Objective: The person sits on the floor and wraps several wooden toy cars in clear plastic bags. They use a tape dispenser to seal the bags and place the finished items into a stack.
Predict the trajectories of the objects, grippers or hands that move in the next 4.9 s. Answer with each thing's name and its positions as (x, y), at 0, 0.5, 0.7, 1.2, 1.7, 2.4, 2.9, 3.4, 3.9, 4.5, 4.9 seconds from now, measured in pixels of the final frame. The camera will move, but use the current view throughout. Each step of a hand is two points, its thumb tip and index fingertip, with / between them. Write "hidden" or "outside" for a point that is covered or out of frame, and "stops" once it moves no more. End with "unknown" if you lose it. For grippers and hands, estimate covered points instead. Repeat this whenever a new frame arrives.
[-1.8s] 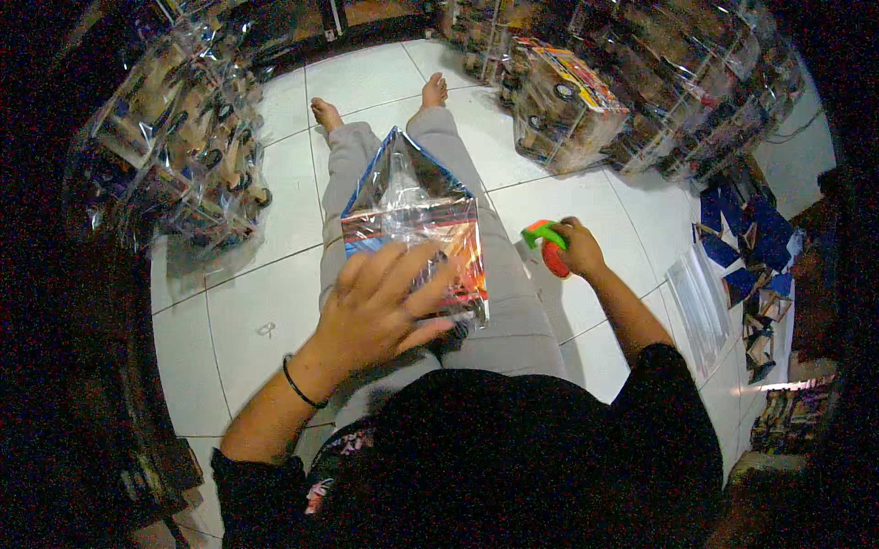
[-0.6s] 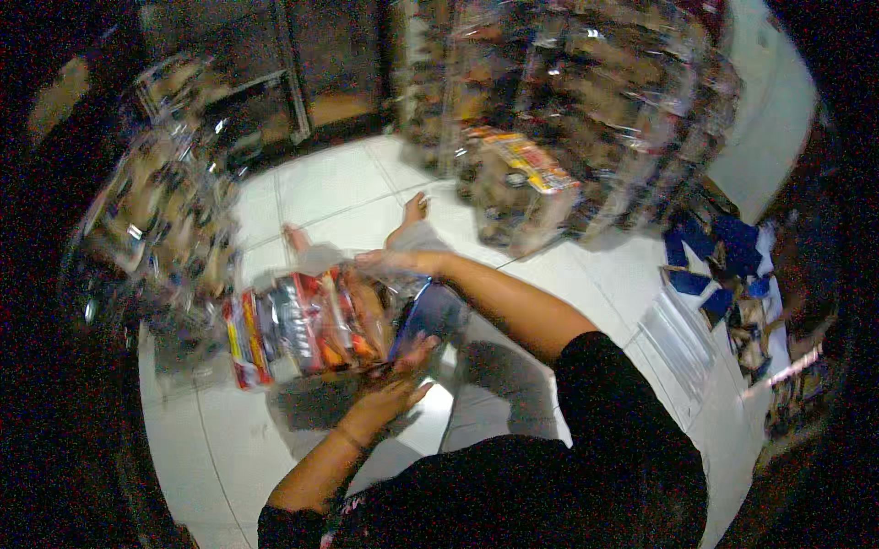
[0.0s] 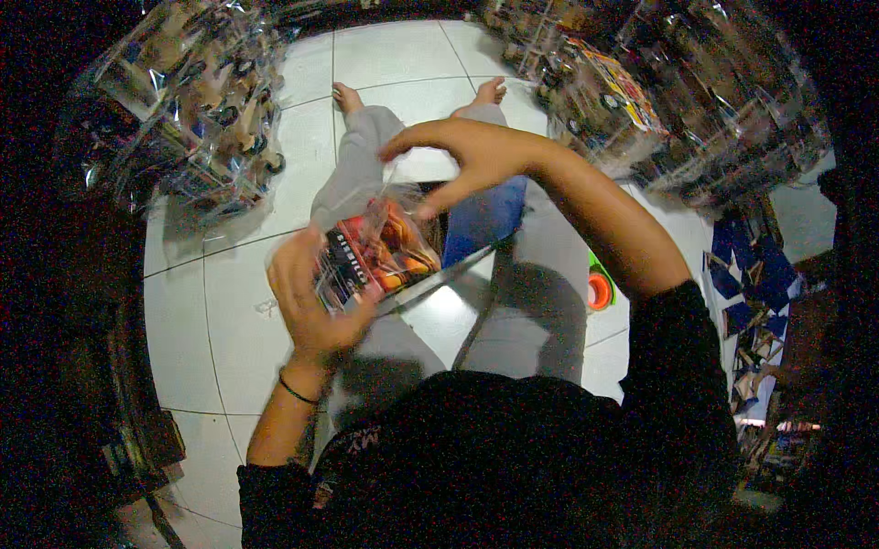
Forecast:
red Wonder Woman toy truck in clear bag: (412, 244) (407, 259) (376, 250) (359, 257) (365, 257) (366, 258) (369, 256) (363, 253) (362, 254) (370, 259) (362, 254)
left hand: (386, 284)/(349, 237) (342, 251)/(326, 251) (336, 248)/(323, 238) (317, 208)/(325, 211) (336, 205)/(333, 206) (341, 209)/(338, 207) (354, 225)/(346, 215) (327, 236)/(314, 226) (351, 201)/(361, 214) (345, 238)/(335, 229) (341, 228)/(332, 214)
right hand: (399, 183)/(381, 157) (389, 225)/(386, 203) (390, 201)/(389, 180) (367, 177)/(368, 156) (364, 193)/(370, 176) (376, 197)/(366, 180) (386, 200)/(368, 185) (395, 204)/(376, 190) (393, 199)/(369, 185) (405, 204)/(382, 188) (390, 206)/(375, 190)

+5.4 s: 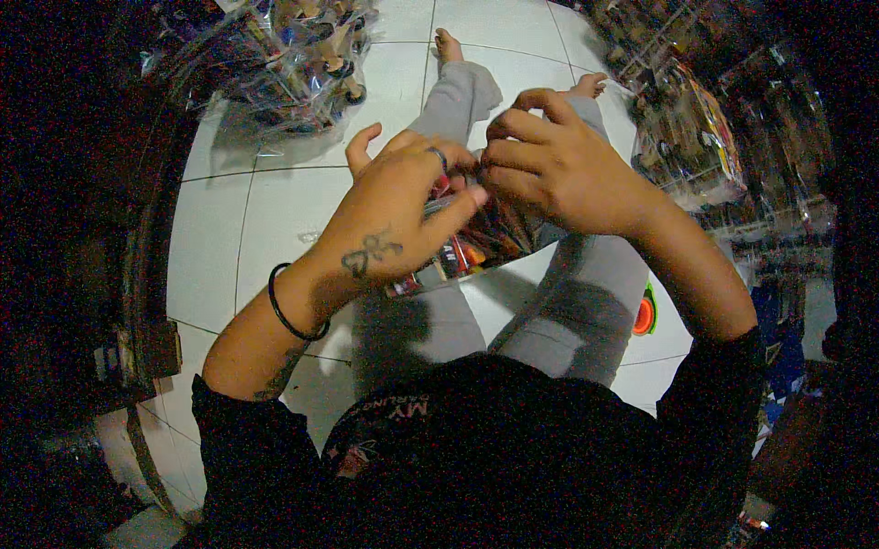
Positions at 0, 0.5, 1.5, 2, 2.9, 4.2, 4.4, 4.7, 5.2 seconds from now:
red Wonder Woman toy truck in clear bag: (478, 233) (481, 231) (480, 229) (470, 226) (471, 246) (453, 240) (450, 240) (463, 239) (462, 225)
left hand: (466, 194)/(460, 183) (462, 206)/(451, 195) (467, 205)/(460, 193) (434, 221)/(428, 213) (463, 213)/(451, 195) (455, 202)/(449, 203) (455, 193)/(446, 196) (447, 220)/(443, 216) (418, 227)/(411, 220)
right hand: (513, 199)/(494, 177) (536, 195)/(509, 169) (519, 197)/(503, 178) (518, 194)/(500, 176) (503, 221)/(477, 197) (505, 209)/(478, 188) (498, 218)/(472, 194) (497, 214)/(481, 195) (526, 200)/(503, 173)

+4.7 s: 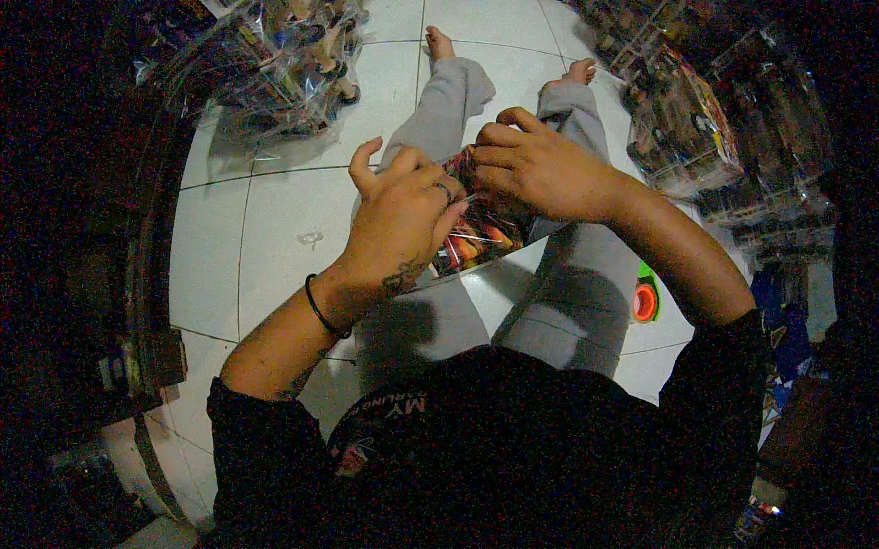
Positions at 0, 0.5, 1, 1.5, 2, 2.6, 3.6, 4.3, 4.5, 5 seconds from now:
red Wonder Woman toy truck in clear bag: (471, 224) (471, 192) (368, 129) (537, 209) (555, 250) (465, 315) (474, 312) (574, 331) (623, 322) (525, 210)
green and orange tape dispenser: (646, 296) (646, 296) (646, 296) (646, 296) (644, 292) (434, 245) (569, 352) (554, 319) (557, 332) (646, 275)
left hand: (455, 205)/(450, 202) (426, 214)/(418, 207) (416, 209)/(408, 195) (439, 286)/(444, 214) (487, 296)/(481, 245) (486, 299)/(475, 260) (491, 291)/(482, 241) (487, 281)/(481, 229) (480, 256)/(460, 204) (453, 315)/(470, 287)
right hand: (504, 199)/(487, 180) (531, 184)/(507, 158) (475, 232)/(448, 200) (474, 258)/(449, 221) (641, 301)/(648, 297) (501, 167)/(483, 109) (596, 361)/(596, 300) (559, 329)/(547, 285) (561, 335)/(547, 300) (656, 276)/(650, 279)

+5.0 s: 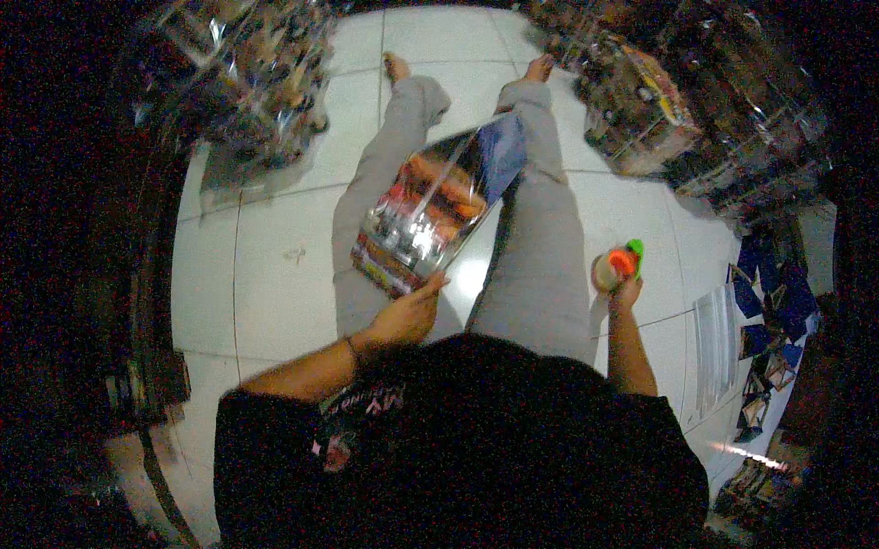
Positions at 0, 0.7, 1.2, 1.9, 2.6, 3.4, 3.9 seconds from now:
red Wonder Woman toy truck in clear bag: (439, 203) (449, 146) (672, 60) (650, 64) stops
purple Booyah toy truck in clear bag: (199, 41) (199, 41) (199, 41) (199, 41) (238, 9) (553, 113) (597, 99)
left hand: (416, 314)/(431, 288) (270, 143)/(281, 136) (438, 132)/(424, 101) (300, 242)/(270, 225) (299, 54)/(254, 60) (456, 249)/(426, 219) (419, 105)/(418, 103)
right hand: (633, 265)/(628, 268) (528, 172)/(510, 158) (721, 107)/(704, 98) (420, 136)/(403, 97) outside outside unknown

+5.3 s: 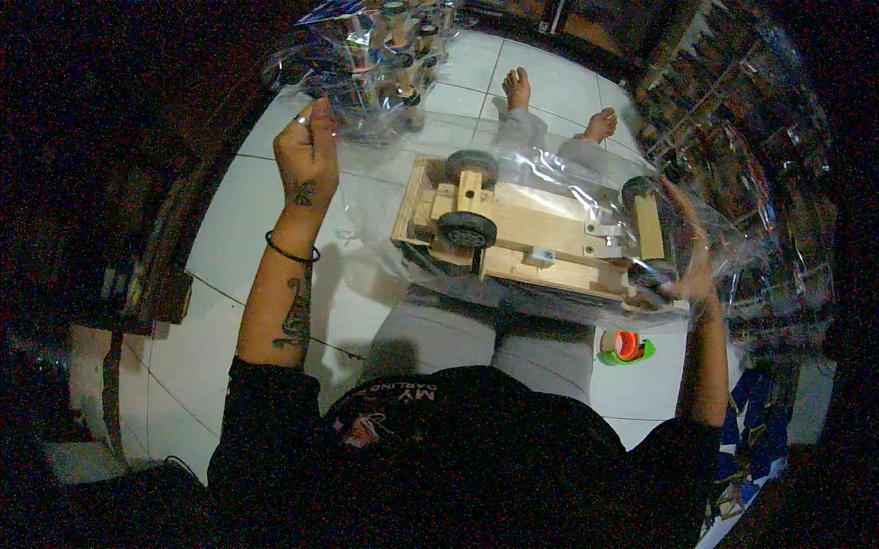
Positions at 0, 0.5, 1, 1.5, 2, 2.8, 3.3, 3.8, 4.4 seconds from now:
purple Booyah toy truck in clear bag: (529, 233) (556, 236) (633, 229) (573, 250) (512, 217) (524, 230) (594, 297) (567, 271) (567, 234)
left hand: (327, 109)/(337, 126) (314, 122)/(328, 144) (638, 240)/(611, 130) (490, 168)/(497, 185) (393, 159)/(418, 152) (414, 158)/(443, 160) (504, 264)/(532, 241) (570, 369)/(586, 303) (599, 310)/(591, 218)
right hand: (660, 308)/(662, 192) (745, 211)/(726, 208) (586, 97)/(608, 113) (670, 285)/(661, 248) (626, 263)/(594, 258) (624, 257)/(617, 248) (705, 271)/(711, 259) (639, 216)/(631, 200) (624, 262)/(608, 231)

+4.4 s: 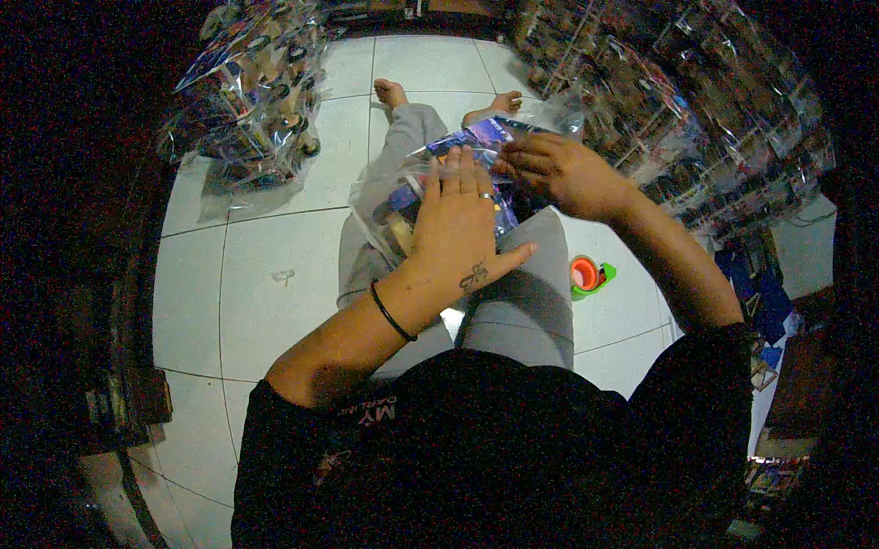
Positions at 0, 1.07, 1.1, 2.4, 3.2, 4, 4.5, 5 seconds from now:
green and orange tape dispenser: (589, 276) (597, 281) (606, 276) (613, 101) (455, 234) (456, 299) (578, 246) (552, 281)
purple Booyah toy truck in clear bag: (460, 185) (465, 217) (463, 216) (494, 175) (413, 143) (413, 143) (406, 183) (423, 181)
left hand: (527, 242)/(478, 160) (500, 283)/(494, 252) (501, 285)/(495, 254) (521, 243)/(511, 225) (428, 227)/(446, 206) (441, 209)/(434, 204) (463, 248)/(466, 202) (468, 262)/(448, 191)
right hand: (532, 185)/(502, 163) (604, 268)/(600, 271) (616, 263)/(608, 261) (638, 62)/(627, 63) (566, 223)/(516, 210) (545, 274)/(505, 260) (605, 257)/(591, 244) (597, 231)/(631, 224)

